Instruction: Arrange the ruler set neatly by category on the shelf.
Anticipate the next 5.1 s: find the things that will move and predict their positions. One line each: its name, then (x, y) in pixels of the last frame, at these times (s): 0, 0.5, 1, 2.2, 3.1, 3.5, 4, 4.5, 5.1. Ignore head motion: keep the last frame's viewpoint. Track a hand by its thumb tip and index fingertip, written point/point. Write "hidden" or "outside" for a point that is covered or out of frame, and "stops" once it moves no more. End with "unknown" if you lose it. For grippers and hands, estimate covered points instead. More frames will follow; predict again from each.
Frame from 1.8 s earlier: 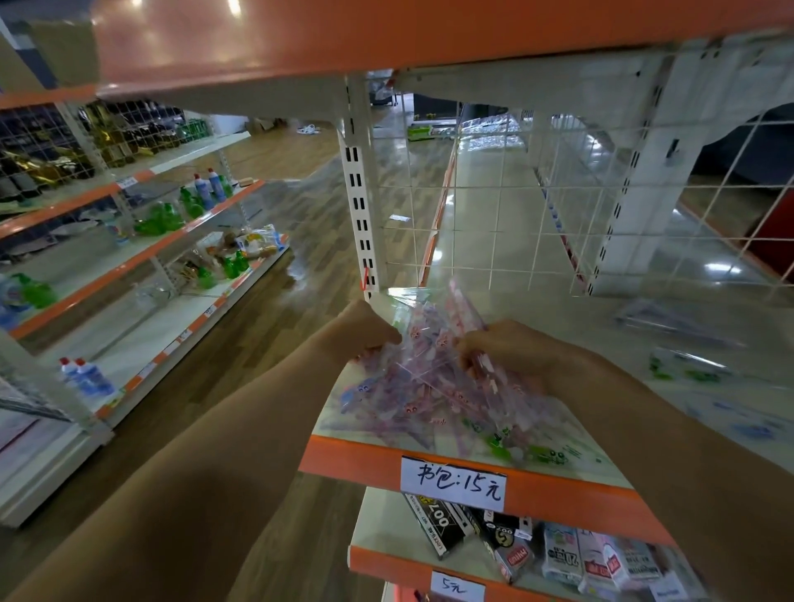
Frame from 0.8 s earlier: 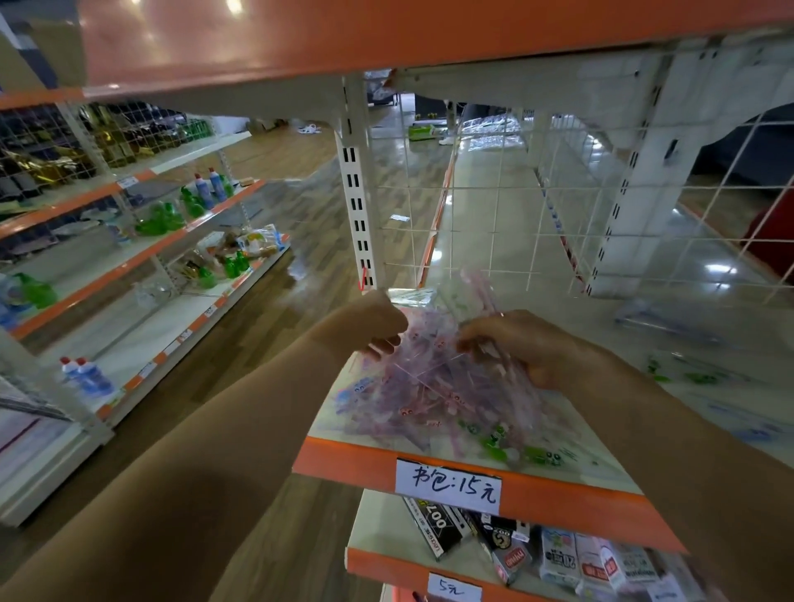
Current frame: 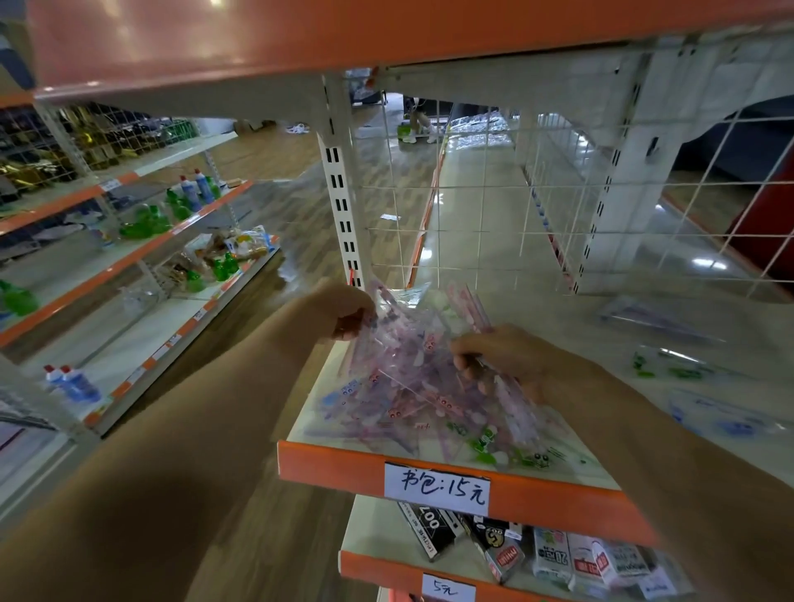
pile of plastic-wrapped set squares: (412, 387) (412, 387) (426, 393) (441, 397) (441, 397) (441, 397) (423, 396) (426, 388) (420, 392)
bundle of wrapped pink and purple rulers: (499, 372) (481, 349) (505, 362) (501, 348) outside stops
left hand: (369, 316)/(368, 317) (412, 299)/(410, 303) (419, 351)/(398, 343) (514, 305)/(525, 310) (675, 299)/(668, 306) (437, 296)/(439, 301) (426, 377)/(413, 331) (402, 339)/(411, 331) (421, 318)/(417, 327)
right hand: (451, 352)/(459, 370) (421, 306)/(424, 320) (461, 353)/(479, 363) (504, 269)/(480, 298) outside (610, 330)/(613, 336) (430, 397)/(455, 319) (478, 348)/(487, 349) (439, 378)/(441, 335)

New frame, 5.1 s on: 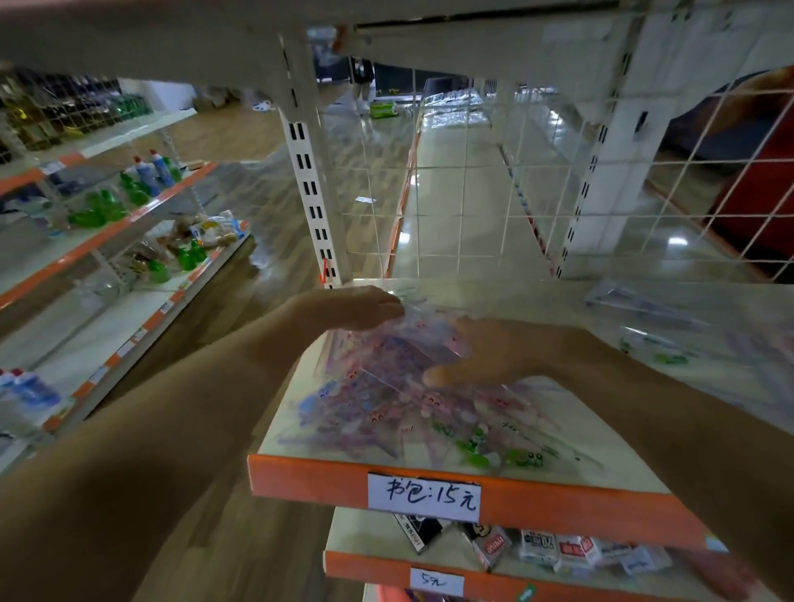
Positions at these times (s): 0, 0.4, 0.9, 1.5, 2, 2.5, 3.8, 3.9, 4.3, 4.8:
pile of plastic-wrapped set squares: (403, 387) (396, 387) (402, 400) (431, 407) (438, 393) (456, 391) (464, 395) (465, 395) (437, 399) (402, 381)
left hand: (402, 310)/(398, 319) (389, 326)/(386, 309) (396, 357)/(408, 321) (424, 360)/(416, 352) (439, 407)/(427, 390) (474, 396)/(487, 374) (450, 405)/(477, 391) (457, 407)/(478, 392) (461, 333)/(470, 340) (352, 274)/(364, 275)
right hand: (424, 377)/(424, 328) (437, 394)/(450, 357) (440, 379)/(433, 339) (450, 370)/(454, 365) (489, 444)/(481, 394) (493, 355)/(499, 367) (483, 372)/(499, 372) (485, 376)/(504, 375) (499, 368)/(509, 372) (454, 430)/(446, 355)

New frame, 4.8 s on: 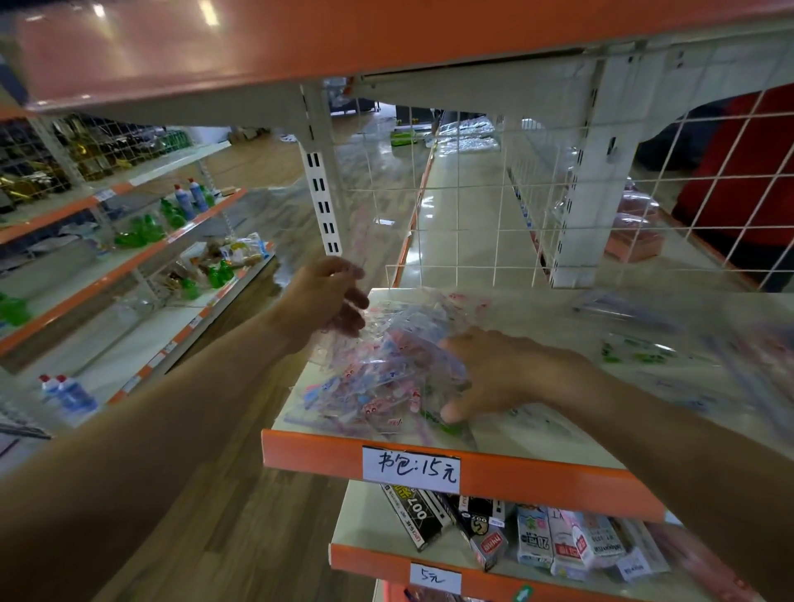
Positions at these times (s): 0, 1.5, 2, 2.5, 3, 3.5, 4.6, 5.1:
bundle of wrapped pink and purple rulers: (763, 370) (763, 370) (763, 370) (763, 370) (763, 370) (763, 370) outside outside
wrapped pale pink ruler: (351, 271) (298, 340) (289, 361) (309, 299) (317, 309) (401, 262) hidden hidden
left hand: (354, 277)/(364, 278) (325, 356)/(320, 351) (312, 381)/(313, 372) (326, 310)/(324, 305) (349, 319)/(347, 318) (423, 281)/(418, 282) outside outside/(788, 334)
right hand: (440, 414)/(438, 351) (424, 338)/(411, 320) (432, 309)/(434, 302) (462, 360)/(464, 327) (472, 393)/(468, 346) (516, 324)/(502, 323) outside outside

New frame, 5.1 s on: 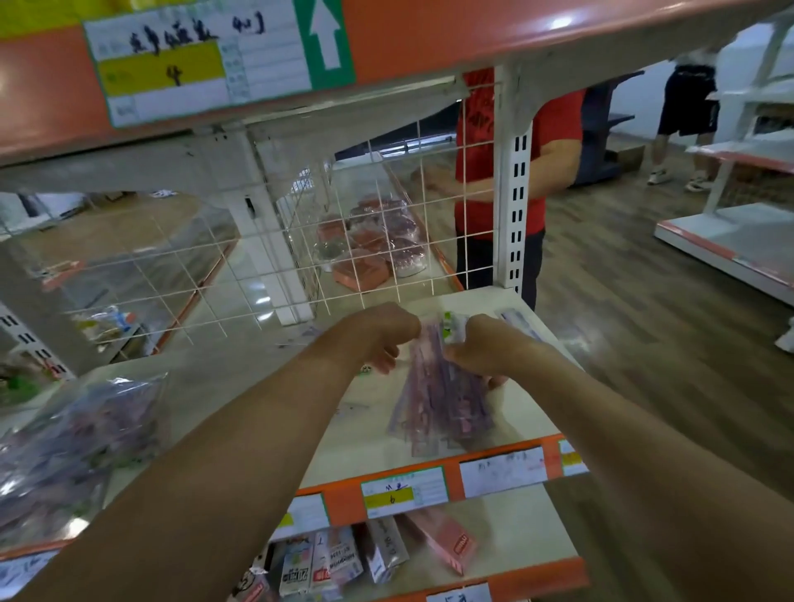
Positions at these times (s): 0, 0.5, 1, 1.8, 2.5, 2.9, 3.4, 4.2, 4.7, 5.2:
bundle of wrapped pink and purple rulers: (444, 391) (442, 387) (458, 383) (405, 345) (238, 369) (358, 319) (445, 350) (433, 353) (414, 361) (420, 358)
clear ruler with green print: hidden hidden hidden hidden hidden hidden hidden (465, 353) (500, 330) (503, 368)
left hand: (417, 331)/(408, 336) (425, 337)/(421, 350) (408, 348)/(412, 355) (415, 303)/(432, 302) (255, 321)/(258, 323) (393, 296)/(396, 305) (469, 337)/(482, 342) (464, 360)/(472, 348) (444, 353)/(452, 349) (443, 351)/(457, 353)
right hand: (444, 342)/(458, 357) (419, 378)/(438, 357) (442, 383)/(451, 360) (398, 314)/(396, 328) (303, 369)/(310, 397) (368, 336)/(368, 330) (451, 348)/(462, 353) (460, 343)/(461, 357) (501, 321)/(498, 333) (501, 386)/(493, 377)

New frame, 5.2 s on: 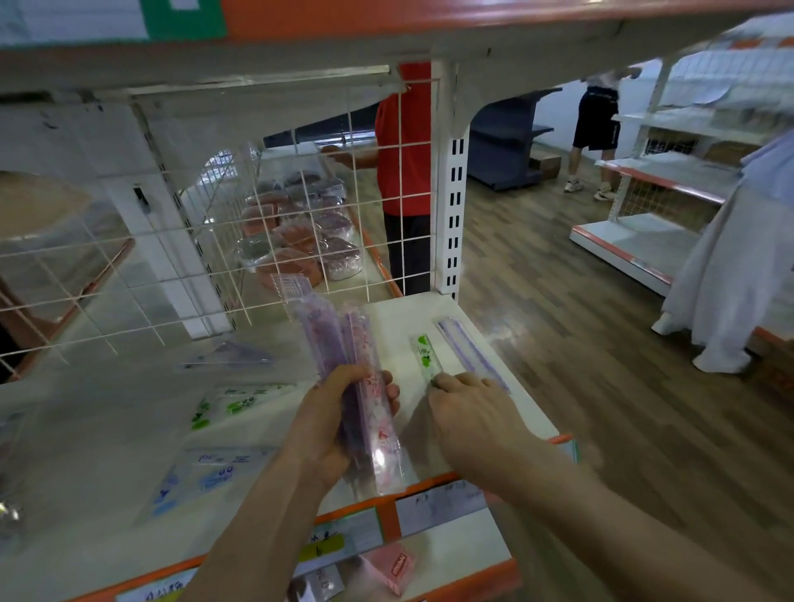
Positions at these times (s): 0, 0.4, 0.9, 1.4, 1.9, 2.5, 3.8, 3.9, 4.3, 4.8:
bundle of wrapped pink and purple rulers: (350, 385) (351, 384) (349, 382) (318, 376) (319, 376) (335, 369) (345, 379) (346, 377) (346, 379) (352, 376)
clear ruler with pink print: (373, 400) (375, 399) (372, 395) (412, 336) (405, 408) stops
wrapped purple ruler: hidden hidden hidden hidden hidden (330, 368) (478, 359) (483, 358) (484, 362) (488, 403)
left hand: (377, 371)/(392, 371) (373, 371)/(393, 374) (387, 368)/(391, 357) (346, 359)/(351, 358) (343, 356)/(351, 353) (375, 365)/(377, 361) (365, 359)/(381, 355) (364, 359)/(380, 354) (365, 361)/(385, 359) (376, 371)/(383, 360)
right hand: (439, 405)/(430, 393) (447, 364)/(435, 358) (379, 356)/(385, 365) (426, 295)/(424, 303) (412, 363)/(411, 369) (363, 341)/(373, 356) (481, 330)/(476, 331) (452, 325)/(449, 316) (444, 337)/(453, 344) (421, 309)/(424, 319)

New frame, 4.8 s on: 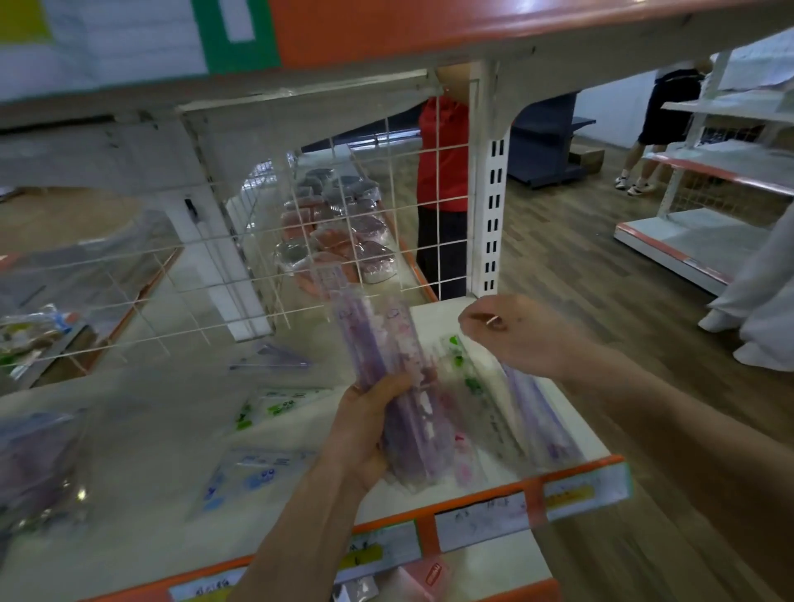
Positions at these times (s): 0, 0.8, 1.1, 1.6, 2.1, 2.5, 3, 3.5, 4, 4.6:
bundle of wrapped pink and purple rulers: (391, 385) (378, 385) (379, 388) (377, 388) (376, 384) (365, 385) (359, 386) (370, 380) (384, 383) (388, 390)
wrapped pale purple ruler: hidden (449, 360) (511, 355) (550, 405) hidden hidden hidden hidden hidden hidden
clear ruler with pink print: hidden hidden hidden hidden (421, 369) (444, 376) (450, 418) (457, 435) stops
wrapped transparent ruler: hidden hidden hidden hidden hidden hidden hidden hidden (442, 363) (558, 381)
left hand: (415, 380)/(422, 370) (409, 373)/(411, 372) (408, 371)/(411, 366) (416, 378)/(417, 372) (412, 377)/(413, 369) (403, 372)/(400, 367) (393, 361)/(390, 369) (407, 380)/(416, 382) (403, 364)/(421, 359) (411, 369)/(427, 360)
right hand: (461, 318)/(463, 327) (454, 334)/(448, 333) (503, 324)/(501, 331) (539, 366)/(557, 388) (418, 355)/(417, 365) (437, 350)/(441, 348) (438, 348)/(434, 358) (352, 373)/(378, 361) (428, 339)/(429, 350) (549, 367)/(549, 353)

